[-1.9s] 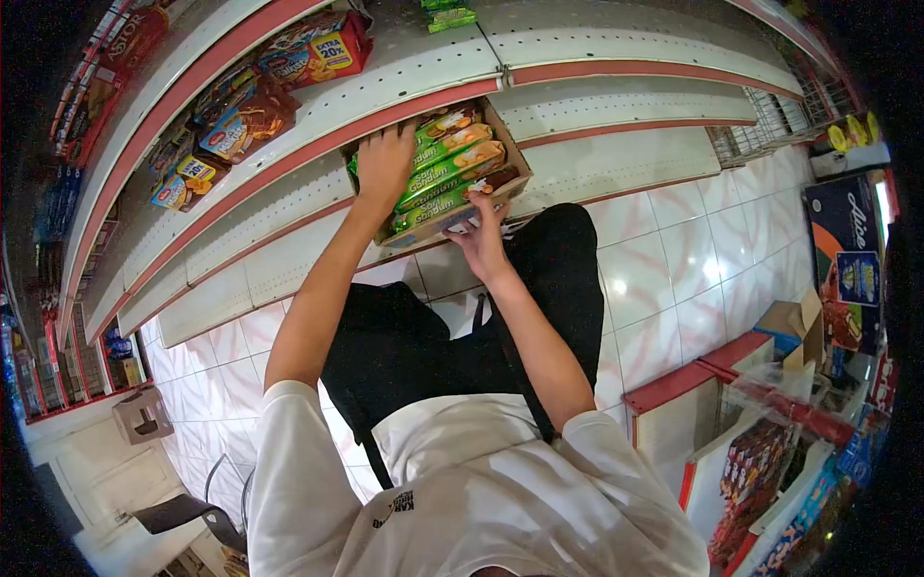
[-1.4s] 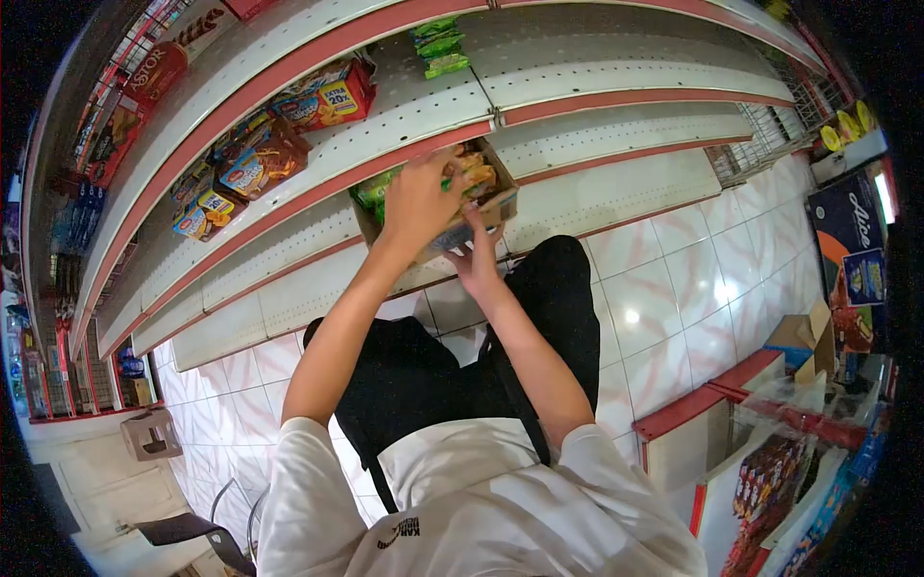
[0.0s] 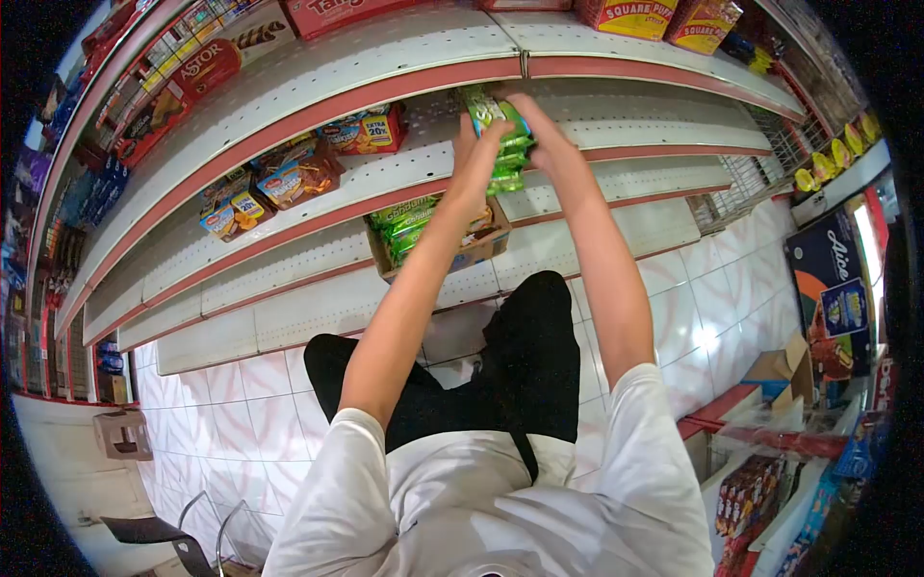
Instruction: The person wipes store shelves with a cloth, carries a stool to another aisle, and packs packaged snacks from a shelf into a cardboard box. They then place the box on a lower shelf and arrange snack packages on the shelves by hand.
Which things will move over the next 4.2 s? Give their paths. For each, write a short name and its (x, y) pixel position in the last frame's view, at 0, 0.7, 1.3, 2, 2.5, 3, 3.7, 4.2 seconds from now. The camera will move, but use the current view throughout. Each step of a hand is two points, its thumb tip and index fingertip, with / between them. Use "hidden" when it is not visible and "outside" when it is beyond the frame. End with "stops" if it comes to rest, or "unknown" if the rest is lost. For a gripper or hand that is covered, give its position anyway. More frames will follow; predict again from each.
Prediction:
open cardboard box of biscuit packs: (440, 235) (440, 235) (440, 235) (448, 239) (449, 235) (453, 237) (451, 253) (425, 295)
bunch of green Sari Gandum packs: (500, 140) (496, 284) (435, 243) (432, 241) (433, 238) (437, 248) (451, 282) (426, 325)
left hand: (504, 130)/(481, 116) (499, 314)/(449, 241) (423, 262)/(427, 200) (437, 225)/(426, 191) (432, 220)/(427, 185) (432, 236)/(436, 196) (439, 282)/(424, 239) (409, 334)/(389, 286)
right hand: (508, 93)/(492, 98) (517, 295)/(492, 272) (443, 247)/(438, 241) (466, 246)/(473, 256) (471, 251)/(461, 252) (473, 256)/(464, 255) (495, 285)/(478, 284) (475, 322)/(465, 313)

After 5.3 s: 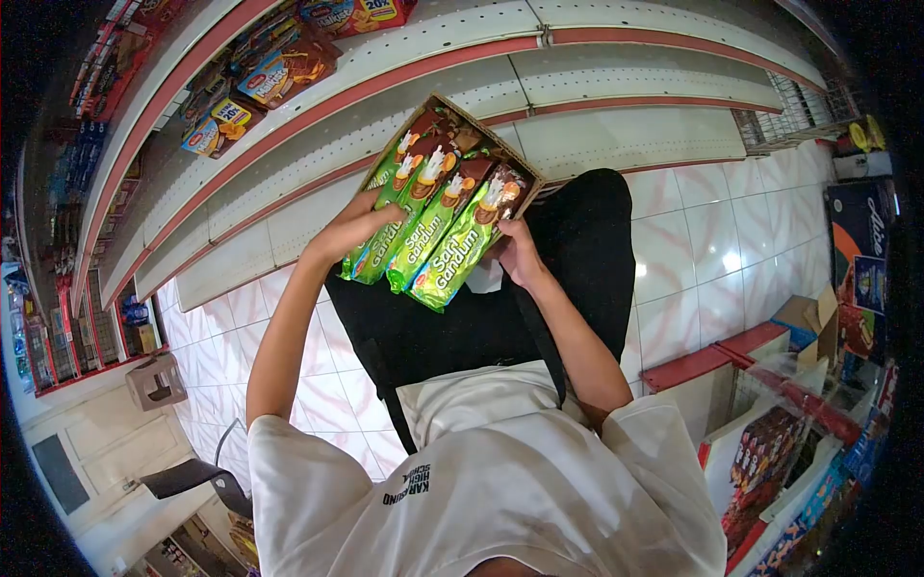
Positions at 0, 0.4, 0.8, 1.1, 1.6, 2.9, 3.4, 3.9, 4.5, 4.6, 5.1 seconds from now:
open cardboard box of biscuit packs: (445, 182) (447, 180) (442, 179) (443, 183) (448, 169) (460, 138) (455, 139) (456, 136) (466, 131) (463, 132) (462, 154)
bunch of green Sari Gandum packs: (433, 224) (435, 217) (442, 215) (444, 214) (446, 193) (464, 145) (460, 150) (458, 144) (470, 133) (464, 132) (459, 154)
left hand: (403, 217)/(408, 209) (399, 202)/(402, 184) (431, 203)/(407, 166) (440, 188)/(430, 151) (447, 157)/(449, 133) (467, 191)/(441, 159) (456, 193)/(435, 167) (447, 186)/(442, 153) (456, 182)/(454, 150) (448, 180)/(438, 147) (397, 193)/(404, 179)
right hand: (502, 222)/(495, 199) (505, 221)/(495, 201) (504, 217)/(485, 207) (503, 217)/(486, 205) (498, 201)/(484, 197) (503, 178)/(492, 173) (503, 177)/(487, 170) (502, 176)/(484, 172) (508, 174)/(488, 171) (506, 175)/(489, 171) (516, 192)/(496, 189)

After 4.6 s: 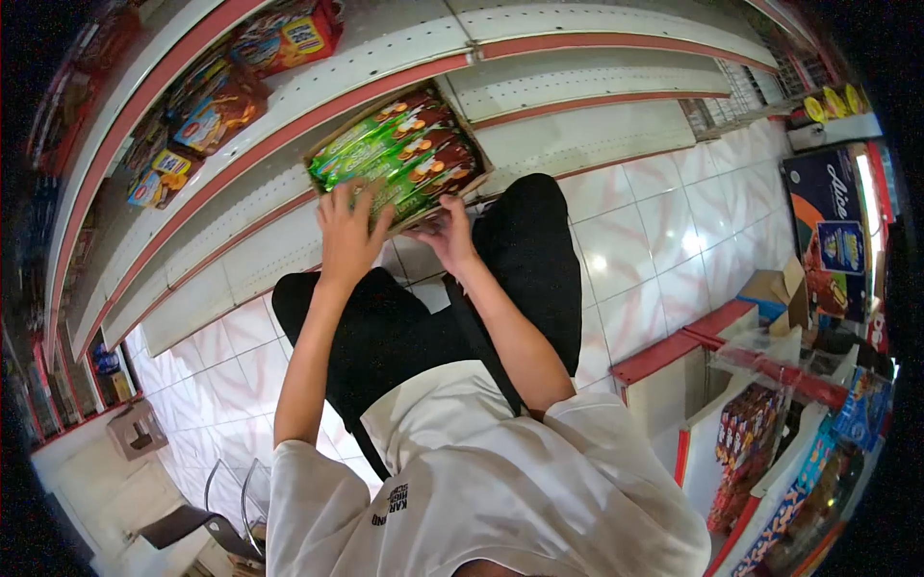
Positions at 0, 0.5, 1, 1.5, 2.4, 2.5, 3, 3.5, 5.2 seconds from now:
open cardboard box of biscuit packs: (399, 159) (400, 181) (406, 170) (382, 145) (379, 136) stops
bunch of green Sari Gandum packs: (400, 159) (397, 182) (402, 170) (376, 134) (373, 126) stops
left hand: (385, 212)/(372, 180) (338, 229)/(345, 212) (334, 219)/(330, 207) (346, 432)/(322, 412) (121, 338)/(105, 311) unknown
right hand: (445, 198)/(429, 195) (455, 215)/(437, 212) (460, 209)/(446, 203) (417, 153)/(413, 154) (383, 179)/(377, 182) (361, 207)/(357, 196) unknown

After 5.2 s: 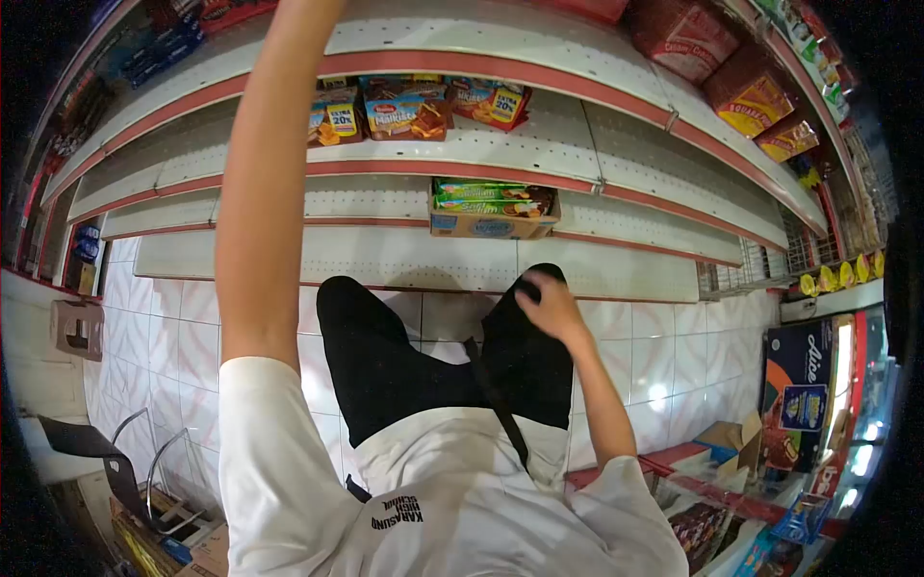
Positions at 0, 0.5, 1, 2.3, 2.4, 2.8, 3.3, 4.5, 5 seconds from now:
open cardboard box of biscuit packs: (494, 208) (494, 208) (494, 208) (489, 215) (488, 219) (484, 224) (480, 248) (599, 206) (473, 287)
bunch of green Sari Gandum packs: (492, 196) (492, 196) (492, 196) (488, 205) (487, 211) (483, 218) (481, 245) (597, 202) (471, 284)

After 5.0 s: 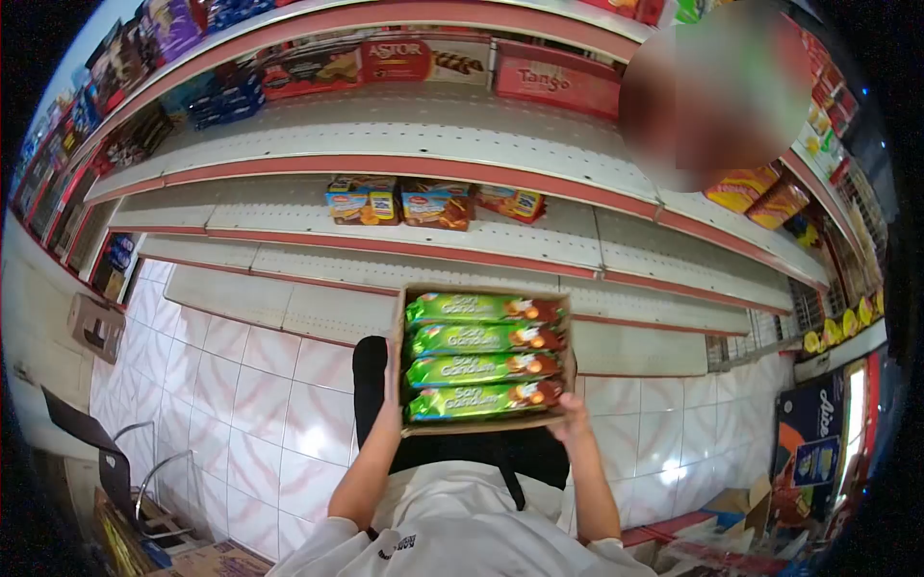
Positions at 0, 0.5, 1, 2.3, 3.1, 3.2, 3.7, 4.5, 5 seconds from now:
red Astor wafer box: (424, 61) (424, 61) (419, 56) (441, 105) (438, 364) (431, 356) (405, 342) (408, 415) (415, 404)
right hand: (562, 397)/(540, 377) (479, 363)/(488, 327) (413, 64)/(420, 20) (392, 101)/(418, 93) (413, 373)/(408, 340) (408, 367)/(404, 340) (395, 370)/(378, 309) (418, 444)/(374, 401) (422, 444)/(390, 393)

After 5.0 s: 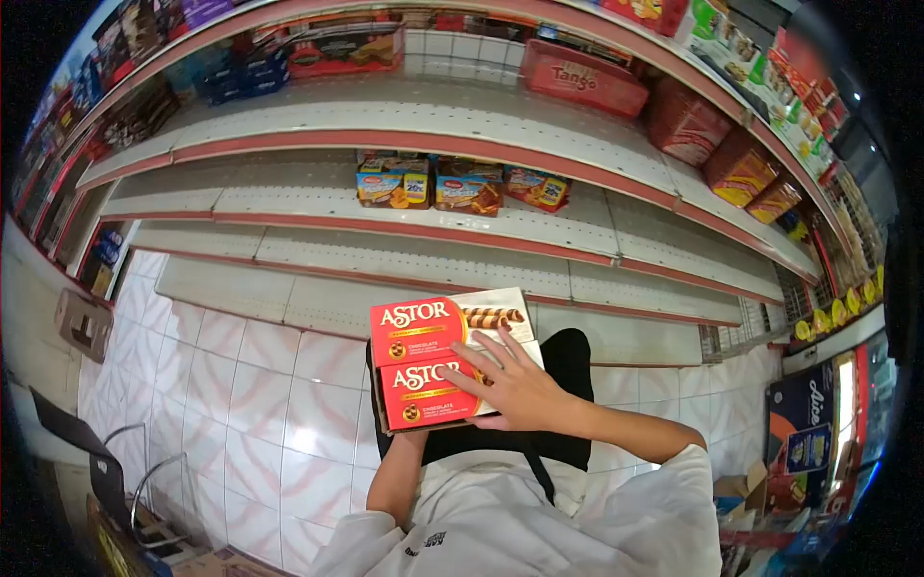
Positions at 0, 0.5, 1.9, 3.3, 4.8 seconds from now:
open cardboard box of biscuit packs: hidden hidden (469, 383) (594, 342) (691, 304)
red Astor wafer box: (459, 385) hidden (543, 445) (604, 316) (696, 295)
red Astor wafer box: hidden hidden (581, 377) (631, 283) hidden
right hand: (474, 425)/(445, 372) (536, 359)/(546, 310) (641, 418)/(611, 409) (671, 313)/(652, 310) (647, 308)/(641, 294)

